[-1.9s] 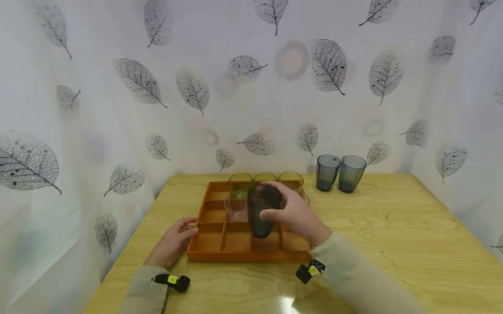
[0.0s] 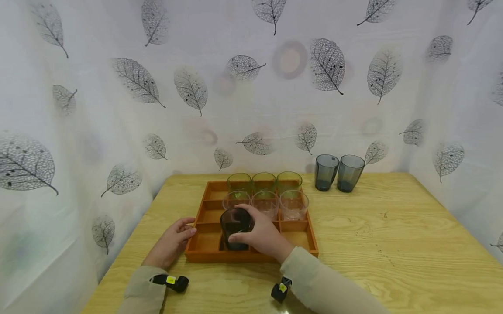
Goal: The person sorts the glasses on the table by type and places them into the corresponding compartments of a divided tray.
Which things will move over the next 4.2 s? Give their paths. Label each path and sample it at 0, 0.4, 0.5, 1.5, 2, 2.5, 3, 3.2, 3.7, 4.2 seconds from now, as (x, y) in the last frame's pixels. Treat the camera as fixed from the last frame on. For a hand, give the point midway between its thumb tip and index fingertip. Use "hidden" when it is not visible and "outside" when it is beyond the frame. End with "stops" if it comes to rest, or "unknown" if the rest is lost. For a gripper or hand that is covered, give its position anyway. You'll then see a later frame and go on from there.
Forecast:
right hand: (230, 221) (228, 222) (229, 222) (264, 196) (291, 184) (322, 175) (348, 170) (358, 165) (365, 159) (360, 157)

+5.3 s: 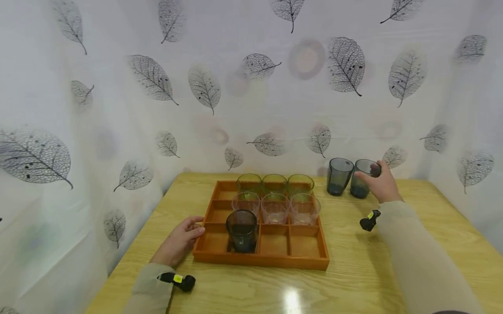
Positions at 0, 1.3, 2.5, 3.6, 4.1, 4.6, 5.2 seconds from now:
dark gray glass: (364, 178) (367, 187) (344, 206) (290, 220) (279, 231) stops
right hand: (369, 165) (372, 174) (344, 194) (288, 211) (275, 222) (273, 225) (278, 223)

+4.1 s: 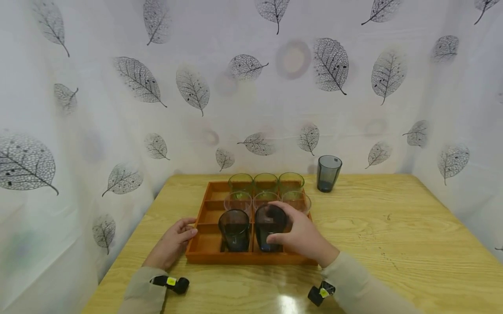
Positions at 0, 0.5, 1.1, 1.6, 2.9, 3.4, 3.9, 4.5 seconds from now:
right hand: (267, 220) (264, 223) (269, 221) (288, 202) (336, 171) (336, 163) (332, 161) (329, 161)

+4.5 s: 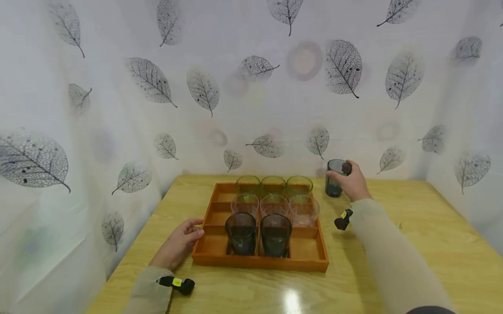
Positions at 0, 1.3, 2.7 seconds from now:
dark gray glass: (336, 178) (341, 188) (318, 225)
right hand: (339, 165) (342, 175) (314, 214)

